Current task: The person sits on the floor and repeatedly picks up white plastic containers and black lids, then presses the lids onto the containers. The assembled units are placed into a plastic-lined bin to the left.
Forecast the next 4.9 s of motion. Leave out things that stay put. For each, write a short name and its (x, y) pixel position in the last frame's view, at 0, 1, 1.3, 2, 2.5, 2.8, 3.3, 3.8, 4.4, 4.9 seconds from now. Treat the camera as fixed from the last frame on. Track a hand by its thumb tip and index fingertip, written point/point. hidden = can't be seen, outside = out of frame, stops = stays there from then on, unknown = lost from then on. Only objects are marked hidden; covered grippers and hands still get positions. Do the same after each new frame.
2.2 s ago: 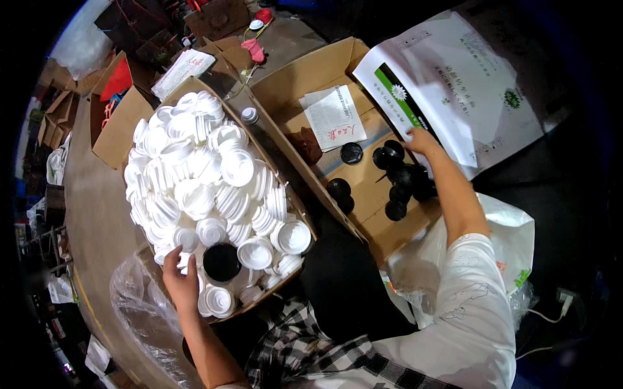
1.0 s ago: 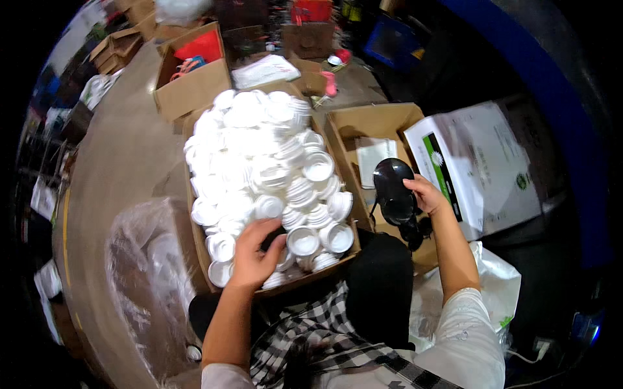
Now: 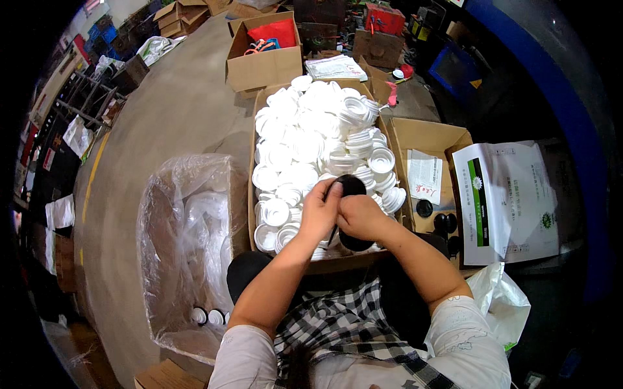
pair of black plastic lids: (350, 206) (334, 216) (295, 189) (281, 205) stops
bunch of black plastic lids: (432, 251) (432, 251) (432, 251) (432, 251) (432, 251) (432, 251) (429, 237) (428, 229) (462, 175) (313, 233)
left hand: (338, 186)/(337, 181) (335, 208)/(337, 191) (287, 188)/(288, 172) (300, 184)/(295, 171) (305, 187)/(305, 176) (309, 186)/(312, 175) (311, 193)/(315, 183) (326, 196)/(327, 187) (348, 210)/(348, 202) (282, 184)/(315, 181)
right hand: (331, 216)/(338, 211) (371, 192)/(377, 214) (426, 154)/(425, 168) (517, 243)/(520, 244) (449, 240)/(453, 253) (441, 243)/(440, 258) (429, 249)/(426, 254) (415, 246)/(414, 250) (454, 195)/(455, 191) (366, 205)/(355, 199)

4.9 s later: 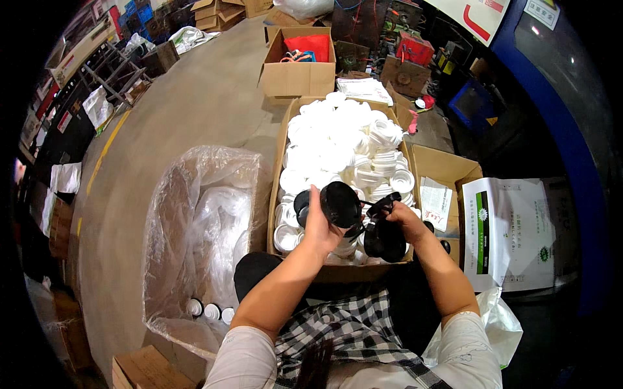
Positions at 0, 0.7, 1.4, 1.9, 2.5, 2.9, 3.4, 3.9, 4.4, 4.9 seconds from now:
bunch of black plastic lids: (365, 222) (368, 217) (353, 206) (357, 217) (359, 209) (377, 212) (360, 214) (349, 206) (348, 186) (351, 183)
left hand: (316, 185)/(346, 188) (367, 213)/(359, 198) (334, 188)/(329, 183) (348, 197)/(335, 190) (310, 188)/(300, 182) (380, 231)/(370, 195) (354, 212)/(351, 195) (341, 199)/(344, 184) (350, 188)/(334, 171) (339, 183)/(331, 165)
right hand: (389, 217)/(378, 211) (367, 240)/(370, 234) (347, 244)/(351, 197) (344, 232)/(346, 221) (404, 182)/(392, 188) (396, 187)/(386, 186) (371, 206)/(382, 210) (413, 208)/(415, 211) (518, 293)/(521, 301) (461, 225)/(462, 226)

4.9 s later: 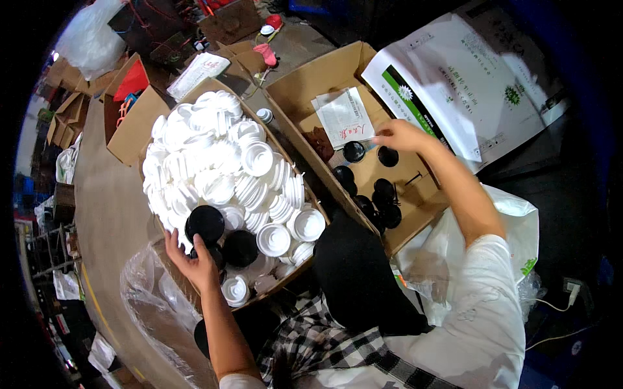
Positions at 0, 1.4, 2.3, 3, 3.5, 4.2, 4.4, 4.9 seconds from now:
bunch of black plastic lids: (365, 170) (349, 156) (204, 240) (198, 254) (238, 283) (247, 238) (244, 219) (253, 239)
left hand: (194, 238)/(175, 230) (199, 259)/(185, 247) (210, 267)/(203, 249) (182, 267)/(190, 246) (226, 286)/(229, 275) (233, 253)/(231, 247) (223, 231)/(204, 225) (255, 270)/(240, 267)
right hand: (374, 142)/(379, 137) (346, 151)/(354, 150) (216, 242)/(198, 215) (211, 273)/(195, 258) (249, 275)/(230, 264) (250, 177)/(245, 175) (251, 184)/(252, 176) (239, 210)/(242, 202)

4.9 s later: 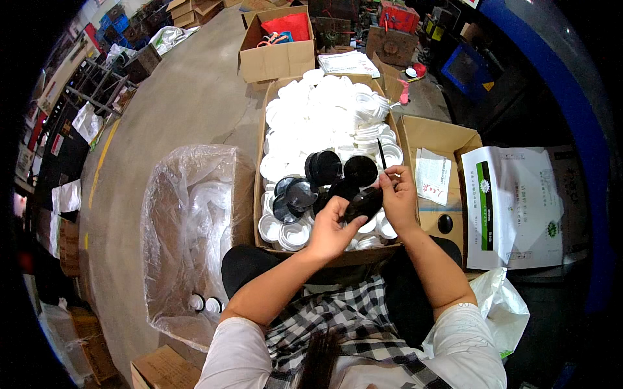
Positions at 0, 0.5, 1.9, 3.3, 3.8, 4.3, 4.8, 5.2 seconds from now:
bunch of black plastic lids: (362, 202) (299, 192) (294, 189) stops
bunch of black plastic lids: hidden hidden (417, 258) (381, 197) (359, 185) (348, 207) (370, 204) (349, 223)
left hand: (364, 221)/(353, 211) (293, 203)/(294, 193) (346, 199)/(351, 194) (367, 199)/(361, 180) (338, 167)/(341, 164) (339, 190)/(344, 186) (359, 209)/(364, 190) (348, 223)/(357, 201)
right hand: (384, 173)/(387, 170) (461, 170)/(462, 161) (419, 254)/(421, 267) (376, 196)/(379, 189) (375, 182)/(380, 161) (368, 233)/(378, 232) (393, 174)/(396, 178) (368, 215)/(384, 217)

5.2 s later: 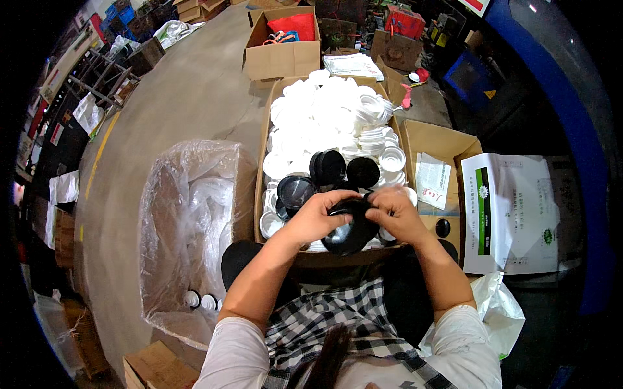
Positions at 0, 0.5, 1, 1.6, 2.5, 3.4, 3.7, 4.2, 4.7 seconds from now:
bunch of black plastic lids: (350, 224) (384, 208) (380, 213) (362, 210) (369, 220) (371, 231) (353, 225) (350, 192) (348, 196)
left hand: (350, 223)/(359, 202) (298, 192)/(295, 172) (300, 189)/(300, 168) (353, 207)/(356, 198) (316, 178)/(309, 166) (355, 238)/(355, 228) (351, 224)/(354, 194) (359, 209)/(378, 191) (323, 181)/(329, 150)
right hand: (371, 215)/(386, 218) (397, 196)/(401, 185) (388, 199)/(393, 193) (375, 188)/(377, 179) (373, 227)/(376, 222) (389, 206)/(394, 202) (385, 209)/(387, 207) (489, 159)/(490, 163) (501, 321)/(504, 315)

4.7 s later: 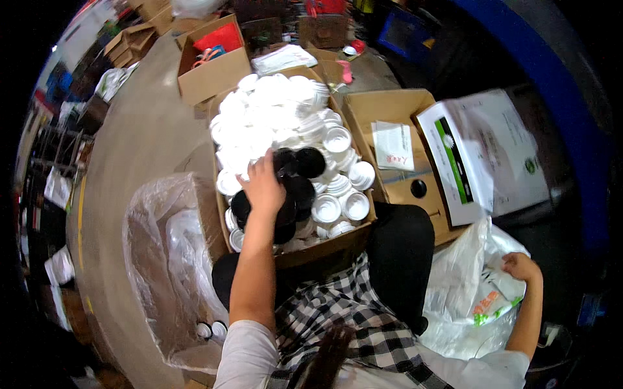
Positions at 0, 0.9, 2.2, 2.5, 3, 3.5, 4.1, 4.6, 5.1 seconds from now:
pair of black plastic lids: hidden (376, 233) (315, 227) (325, 224) (332, 233) (276, 188) (260, 182) (231, 192) (205, 206)
left hand: (272, 183)/(267, 152) (289, 188)/(277, 166) (339, 225)/(342, 218) (308, 214)/(323, 208) (313, 225)/(307, 209) (265, 182)/(265, 173) (248, 177)/(247, 169) (222, 179)/(218, 177) (198, 204)/(189, 193)
right hand: (503, 264)/(504, 257) (382, 229)/(394, 231) (348, 215)/(351, 214) (366, 226)/(366, 226) (405, 243)/(413, 242) (503, 249)/(508, 242) (425, 201)/(428, 203) (431, 216)/(439, 219) (409, 188)/(423, 193)

